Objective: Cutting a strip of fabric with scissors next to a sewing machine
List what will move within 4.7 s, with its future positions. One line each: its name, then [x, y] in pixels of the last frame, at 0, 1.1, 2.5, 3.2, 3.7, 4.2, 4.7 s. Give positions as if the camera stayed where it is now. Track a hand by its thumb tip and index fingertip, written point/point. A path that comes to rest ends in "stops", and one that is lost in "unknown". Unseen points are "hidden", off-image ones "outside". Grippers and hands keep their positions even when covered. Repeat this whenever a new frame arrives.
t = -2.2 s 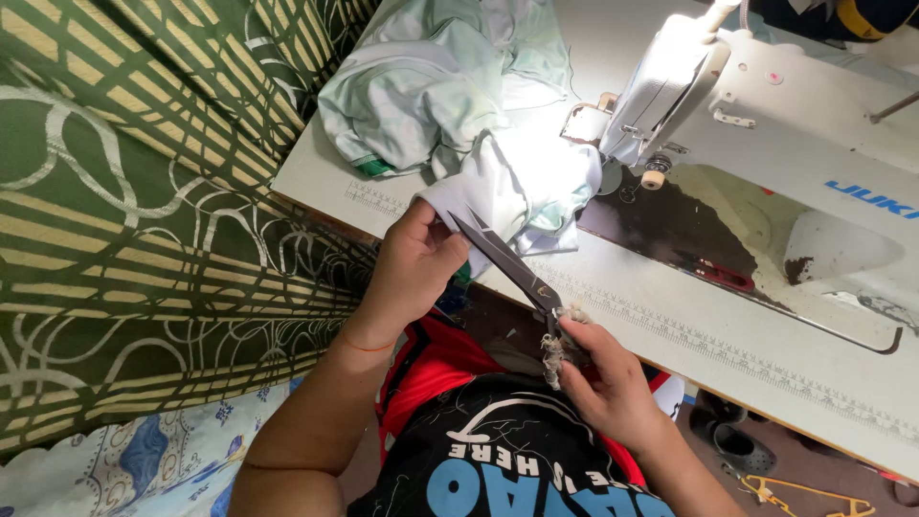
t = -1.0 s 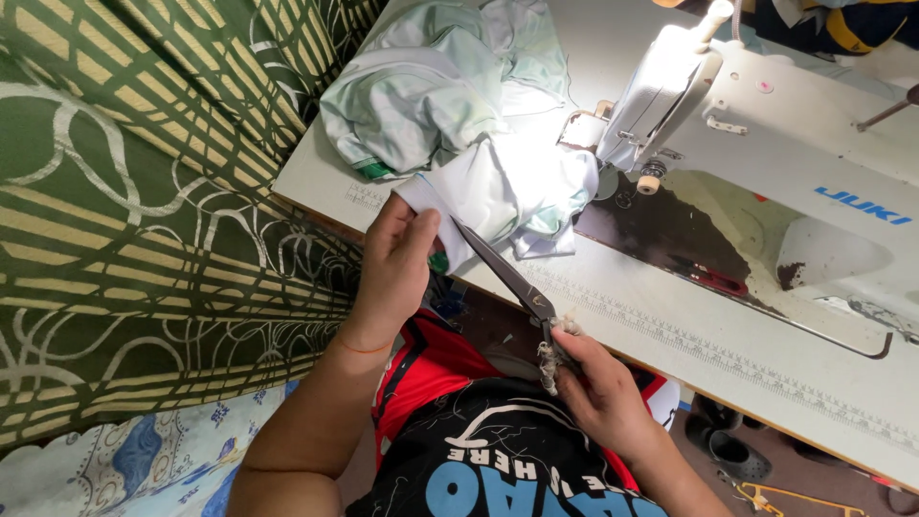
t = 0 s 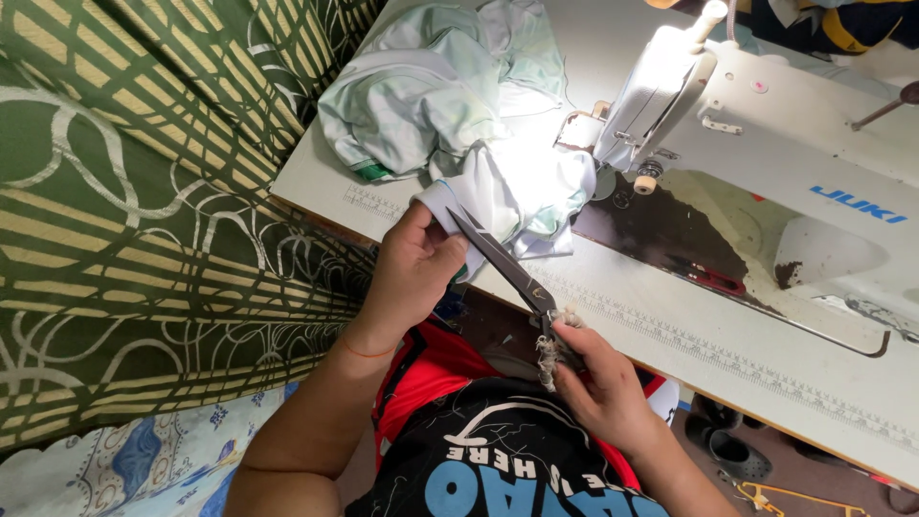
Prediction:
large scissors with cloth-wrapped handles: [530, 290] [531, 289] [531, 291] [532, 286] [533, 294] [560, 294] [567, 343]
white and green shirt: [459, 118] [458, 122] [462, 120] [466, 116] [465, 121] [467, 132] [469, 143]
left hand: [465, 240]/[471, 207] [476, 259]/[472, 200] [469, 238]/[474, 186] [474, 228]/[477, 184] [419, 195]/[432, 170] unknown
right hand: [559, 369]/[558, 325] [562, 366]/[559, 325] [561, 368]/[560, 327] [562, 364]/[556, 326] [563, 371]/[556, 334] [583, 376]/[580, 340] [595, 427]/[597, 385]

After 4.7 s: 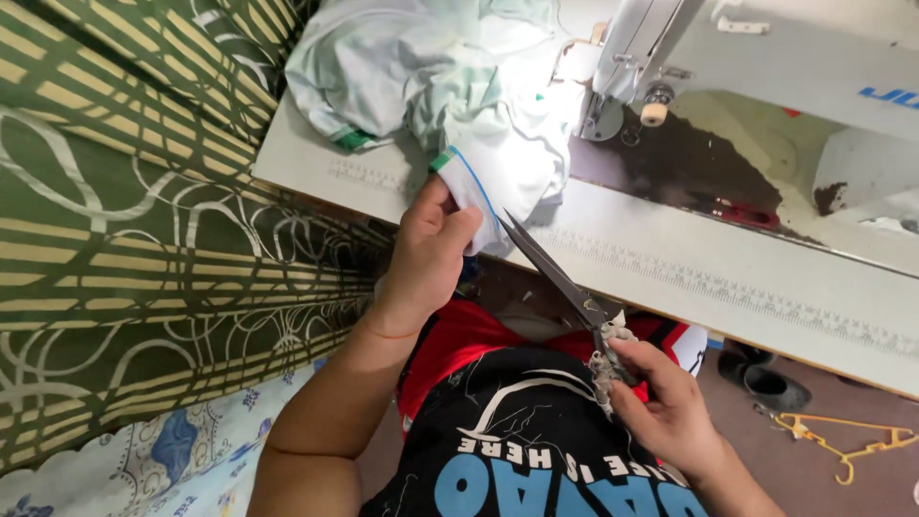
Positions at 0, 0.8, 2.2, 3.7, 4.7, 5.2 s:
large scissors with cloth-wrapped handles: [580, 302] [573, 296] [568, 266] [564, 261] [560, 264] [554, 256]
white and green shirt: [445, 93] [446, 88] [439, 65] [442, 60] stops
left hand: [476, 207]/[485, 176] [483, 215]/[491, 184] [482, 193]/[492, 177] [478, 184]/[478, 189] [484, 192]/[480, 136] [484, 196]/[478, 136]
right hand: [616, 385]/[615, 342] [609, 384]/[614, 338] [601, 351]/[599, 308] [600, 343]/[594, 306] [595, 344]/[591, 308] [588, 336]/[585, 300]

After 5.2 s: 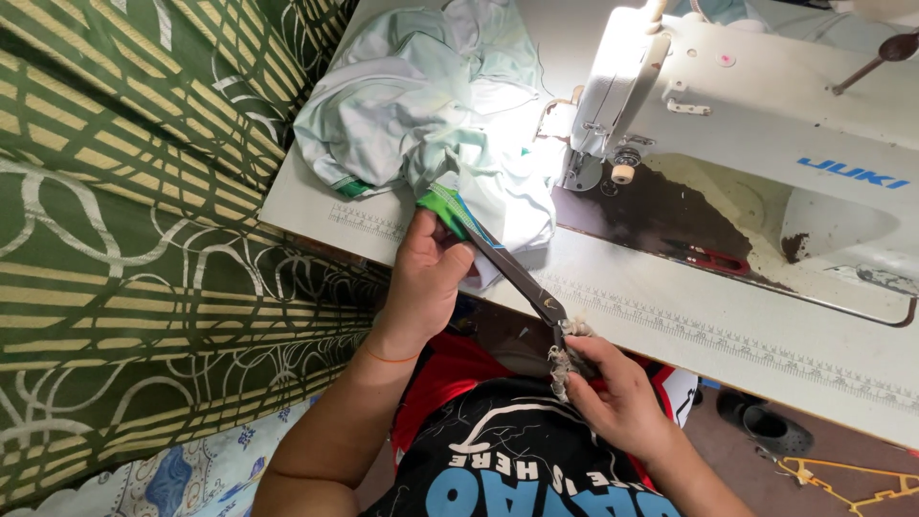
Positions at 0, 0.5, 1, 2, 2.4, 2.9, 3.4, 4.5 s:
left hand: [471, 246]/[465, 192] [456, 227]/[462, 207] [471, 244]/[466, 208] [483, 248]/[472, 219] [484, 251]/[477, 226] [460, 233]/[465, 215] [463, 236]/[467, 227] [471, 239]/[475, 233]

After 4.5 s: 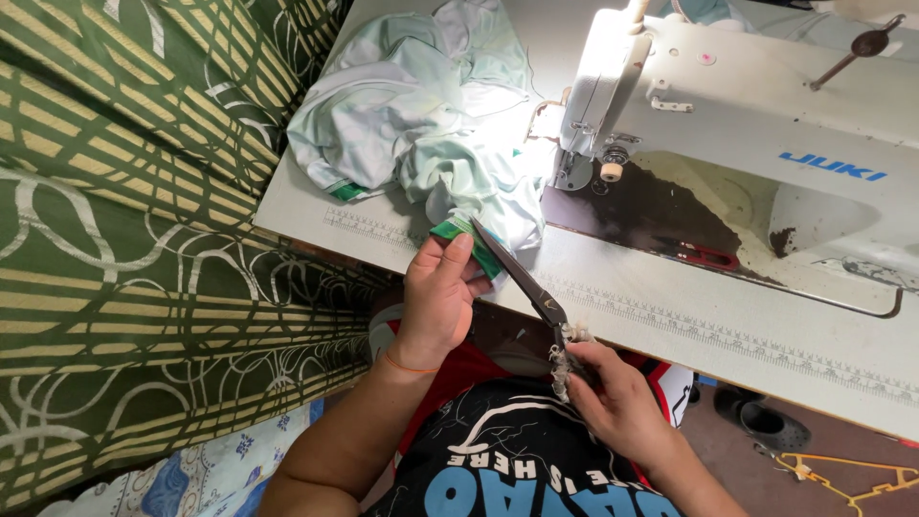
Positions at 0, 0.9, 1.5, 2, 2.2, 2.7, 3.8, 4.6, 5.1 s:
large scissors with cloth-wrapped handles: [543, 303] [618, 290] [670, 269] [663, 274] [662, 273] [671, 274] [688, 252] [696, 246] [688, 252]
white and green shirt: [428, 126] [441, 128] [392, 111] [453, 132] [428, 99] [434, 97] [434, 104] [412, 108] [418, 133]
left hand: [466, 239]/[469, 233] [334, 104]/[341, 80] [349, 36]/[336, 57] [433, 82]/[417, 107] [489, 160]/[475, 149] [496, 179]/[483, 188] [410, 9]/[378, 23] [377, 186]/[381, 205] [484, 262]/[467, 269]
right hand: [572, 382]/[569, 351] [647, 373]/[657, 329] [702, 351]/[707, 311] [693, 350]/[694, 314] [692, 345]/[688, 311] [700, 352]/[701, 319] [714, 326]/[713, 295] [716, 318]/[715, 289] [710, 320]/[706, 293]

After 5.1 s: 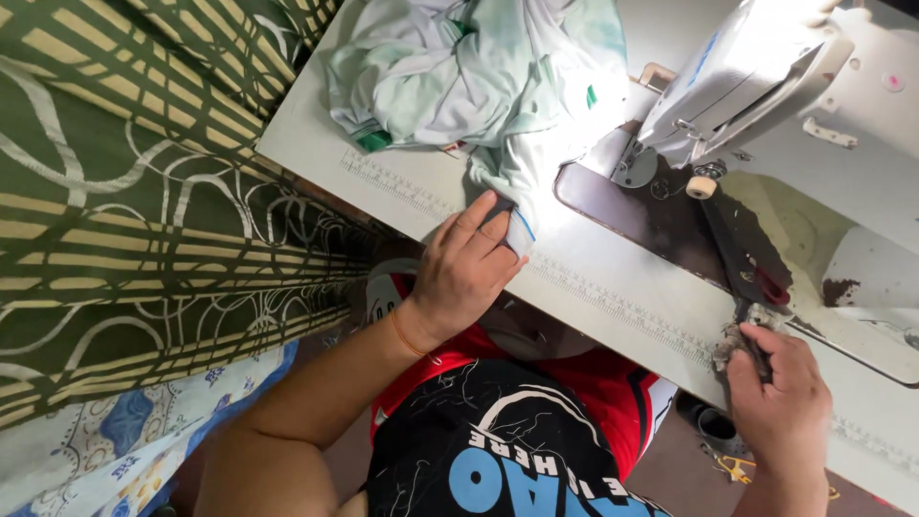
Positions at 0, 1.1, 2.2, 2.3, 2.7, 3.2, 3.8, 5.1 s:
large scissors with cloth-wrapped handles: [741, 281] [742, 274] [674, 307] [667, 306] [601, 297] [546, 261] [537, 253] [553, 259]
white and green shirt: [488, 86] [500, 52] [530, 54] [533, 56] [510, 66] [486, 55] [471, 48] [482, 47]
left hand: [525, 253]/[508, 258] outside/[381, 8] [534, 177]/[506, 179] [553, 160]/[517, 172] [465, 145]/[463, 106] [441, 172]/[419, 93] [434, 178]/[414, 101] [466, 184]/[429, 111]
right hand: [745, 358]/[748, 328] [747, 357]/[745, 326] [697, 402]/[706, 371] [688, 406]/[699, 375] [627, 388]/[635, 356] [578, 347]/[581, 310] [567, 339]/[570, 302] [578, 347]/[583, 309]

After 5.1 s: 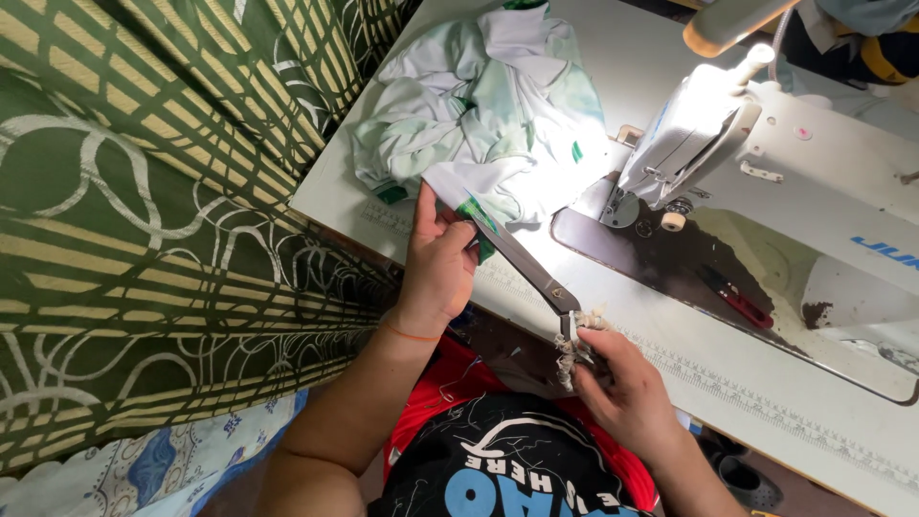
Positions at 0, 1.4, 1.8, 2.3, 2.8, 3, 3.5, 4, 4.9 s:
left hand: [472, 227]/[439, 169] [474, 235]/[450, 171] [478, 238]/[456, 174] [480, 237]/[459, 175] [463, 219]/[451, 181] [463, 221]/[439, 174] [452, 211]/[458, 199] [464, 233]/[468, 184] [473, 232]/[476, 182]

